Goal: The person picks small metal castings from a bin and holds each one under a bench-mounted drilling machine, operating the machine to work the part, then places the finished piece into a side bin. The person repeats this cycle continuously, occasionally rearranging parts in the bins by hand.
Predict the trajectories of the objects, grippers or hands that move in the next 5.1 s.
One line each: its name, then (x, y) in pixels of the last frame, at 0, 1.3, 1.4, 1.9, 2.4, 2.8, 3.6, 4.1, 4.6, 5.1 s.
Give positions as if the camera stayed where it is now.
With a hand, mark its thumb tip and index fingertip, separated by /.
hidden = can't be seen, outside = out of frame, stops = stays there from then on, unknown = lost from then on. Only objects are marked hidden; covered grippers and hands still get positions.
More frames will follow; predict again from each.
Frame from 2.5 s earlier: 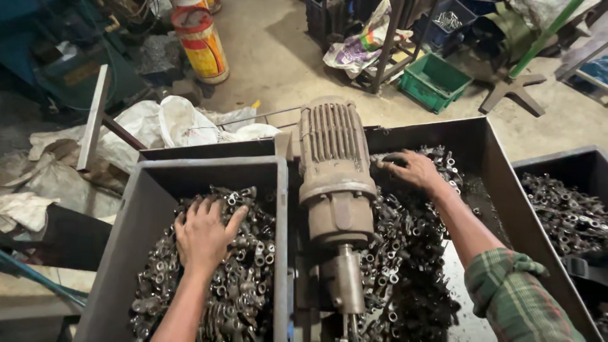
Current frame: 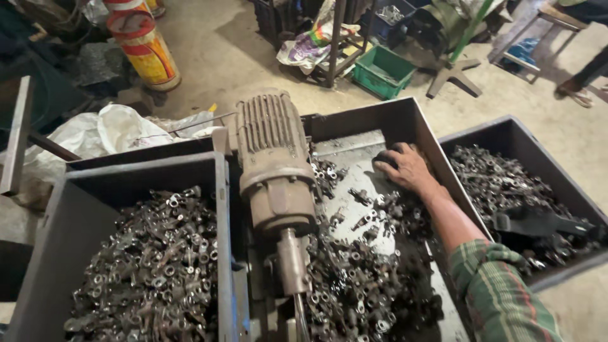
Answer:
heap of small metal castings: (371, 266) (370, 292) (365, 295) (367, 295) (365, 287) (363, 291) (364, 293) (362, 291) (360, 276) (356, 270)
left hand: (151, 341)/(159, 323) (148, 338)/(130, 333) (146, 338)/(129, 333) (142, 338)/(129, 335) outside outside outside outside outside/(389, 337) outside
right hand: (361, 158)/(368, 145) (396, 255)/(381, 247) (387, 258)/(371, 249) (367, 298)/(352, 284) (450, 304)/(446, 284) (435, 307)/(427, 288) (442, 292)/(412, 273) (414, 286)/(384, 284) (346, 313)/(325, 303) (383, 303)/(384, 271)

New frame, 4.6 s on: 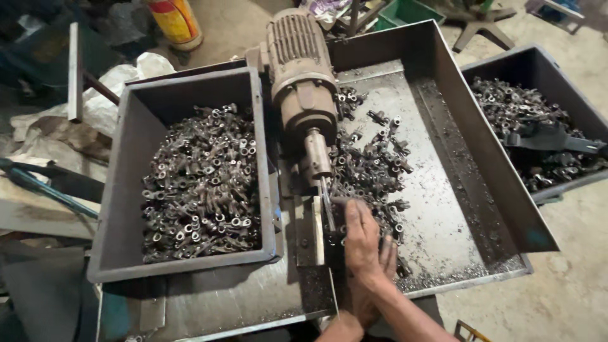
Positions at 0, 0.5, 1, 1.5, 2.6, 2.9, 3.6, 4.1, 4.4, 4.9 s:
small metal casting: hidden hidden hidden hidden (359, 219) (339, 208) (340, 208) (347, 241) (345, 236) (334, 226)
left hand: (386, 261)/(388, 230) (392, 264)/(383, 235) (390, 274)/(384, 248) (405, 307)/(395, 286) (309, 228)/(289, 209) (313, 222)/(295, 205) (315, 221)/(299, 206) (336, 248)/(306, 212) (335, 262)/(311, 216) (324, 234)/(305, 219)
right hand: (352, 203)/(335, 202) (384, 200)/(388, 181) (366, 186)/(370, 161) (384, 234)/(390, 211) (361, 207)/(354, 207) (358, 211)/(353, 211) (360, 214)/(356, 210) (363, 240)/(360, 229) (358, 236)/(354, 226) (350, 226)/(347, 214)

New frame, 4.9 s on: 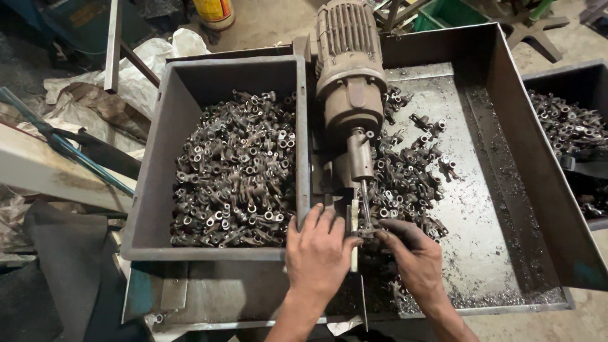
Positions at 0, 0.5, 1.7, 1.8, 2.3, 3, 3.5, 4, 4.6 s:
small metal casting: hidden hidden hidden (372, 249) (367, 244) (369, 250) (368, 247) (368, 237) (366, 230)
left hand: (358, 240)/(339, 223) (357, 235)/(343, 213) (297, 209)/(296, 193) (333, 229)/(321, 201) (362, 258)/(346, 220) (362, 263)/(350, 228) (362, 258)/(349, 232) (359, 244)/(348, 226) (350, 242)/(352, 220)
right hand: (384, 235)/(382, 222) (382, 225)/(380, 216) (374, 267)/(374, 245) (371, 263)/(370, 245) (385, 241)/(380, 230) (387, 250)/(385, 239) (385, 249)/(384, 238) (382, 236)/(382, 229) (378, 230)/(378, 222)

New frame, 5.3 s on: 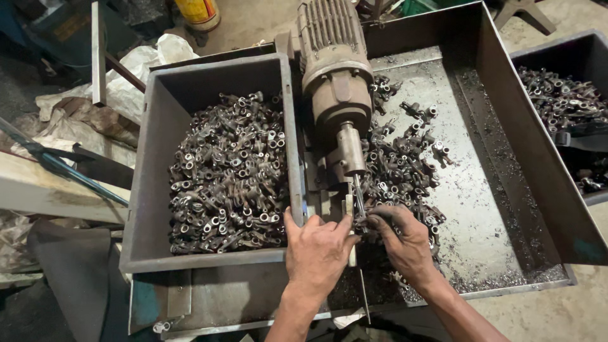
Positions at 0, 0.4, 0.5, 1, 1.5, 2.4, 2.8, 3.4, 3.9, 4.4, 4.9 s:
small metal casting: (363, 222) (369, 241) (370, 242) hidden hidden hidden hidden hidden hidden hidden hidden
small metal casting: hidden hidden hidden (381, 231) (367, 223) (365, 216) (362, 215) (265, 183) hidden hidden hidden
left hand: (357, 240)/(349, 213) (358, 254)/(352, 244) (353, 250)/(349, 240) (363, 248)/(350, 224) (356, 234)/(351, 226) (351, 232)/(350, 215) (354, 227)/(348, 218) (282, 198)/(286, 190) (357, 230)/(338, 203) (364, 253)/(349, 230) (357, 248)/(348, 236)
right hand: (374, 221)/(371, 212) (389, 231)/(378, 225) (392, 229)/(382, 219) (391, 233)/(387, 220) (384, 230)/(380, 213) (377, 217)/(374, 204) (376, 213)/(371, 201) (388, 216)/(388, 200) (373, 212)/(376, 199) (388, 234)/(383, 223) (382, 238)/(377, 226)

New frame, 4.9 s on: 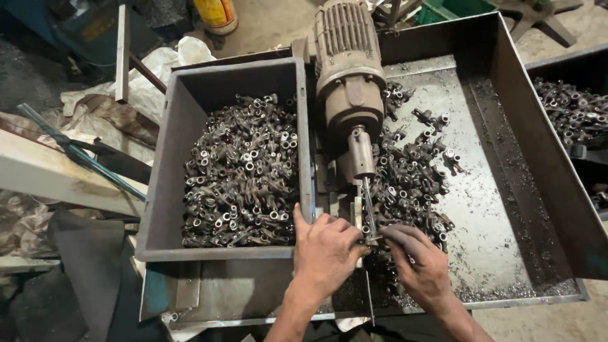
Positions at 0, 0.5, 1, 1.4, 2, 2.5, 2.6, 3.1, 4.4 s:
small metal casting: (373, 240) (373, 230) (371, 222) (361, 227) hidden hidden hidden hidden hidden
small metal casting: hidden hidden hidden hidden (445, 223) (373, 242) (373, 243) (374, 232) (371, 221)
left hand: (365, 251)/(357, 238) (366, 239)/(358, 227) (360, 232)/(358, 215) (358, 239)/(352, 222) (286, 208)/(289, 199) (366, 250)/(359, 238) (363, 248)/(358, 242) (362, 240)/(359, 233) (360, 233)/(359, 219)
right hand: (391, 243)/(386, 230) (390, 232)/(385, 217) (387, 224)/(381, 214) (374, 229)/(374, 220) (433, 222)/(437, 210) (389, 250)/(384, 233) (388, 249)/(385, 231) (390, 240)/(389, 220) (386, 225)/(387, 207)

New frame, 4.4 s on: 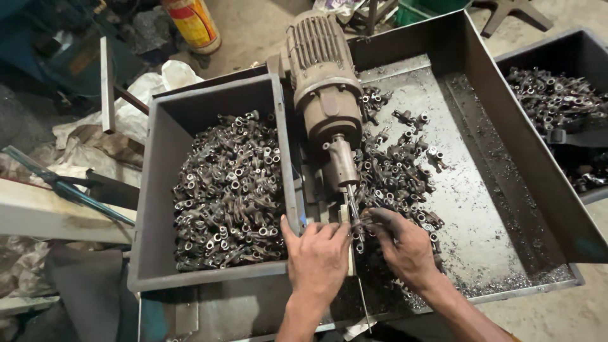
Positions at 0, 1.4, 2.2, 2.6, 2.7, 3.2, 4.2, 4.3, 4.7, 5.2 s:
small metal casting: hidden (375, 245) (364, 236) (365, 231) (365, 230) (361, 223) hidden hidden hidden hidden
small metal casting: hidden hidden hidden hidden hidden hidden (372, 216) (384, 215) (366, 242) (364, 248)
left hand: (348, 239)/(346, 225) (364, 254)/(355, 238) (353, 246)/(350, 239) (351, 247)/(350, 232) (351, 248)/(350, 231) (350, 238)/(347, 224) (338, 233)/(329, 216) (358, 244)/(342, 220) (363, 266)/(348, 238) (361, 262)/(349, 247)
right hand: (375, 228)/(373, 210) (396, 243)/(391, 227) (379, 243)/(372, 225) (382, 238)/(379, 218) (382, 236)/(379, 215) (375, 227)/(374, 202) (381, 221)/(379, 207) (392, 221)/(385, 207) (378, 241)/(377, 232) (371, 236)/(374, 231)

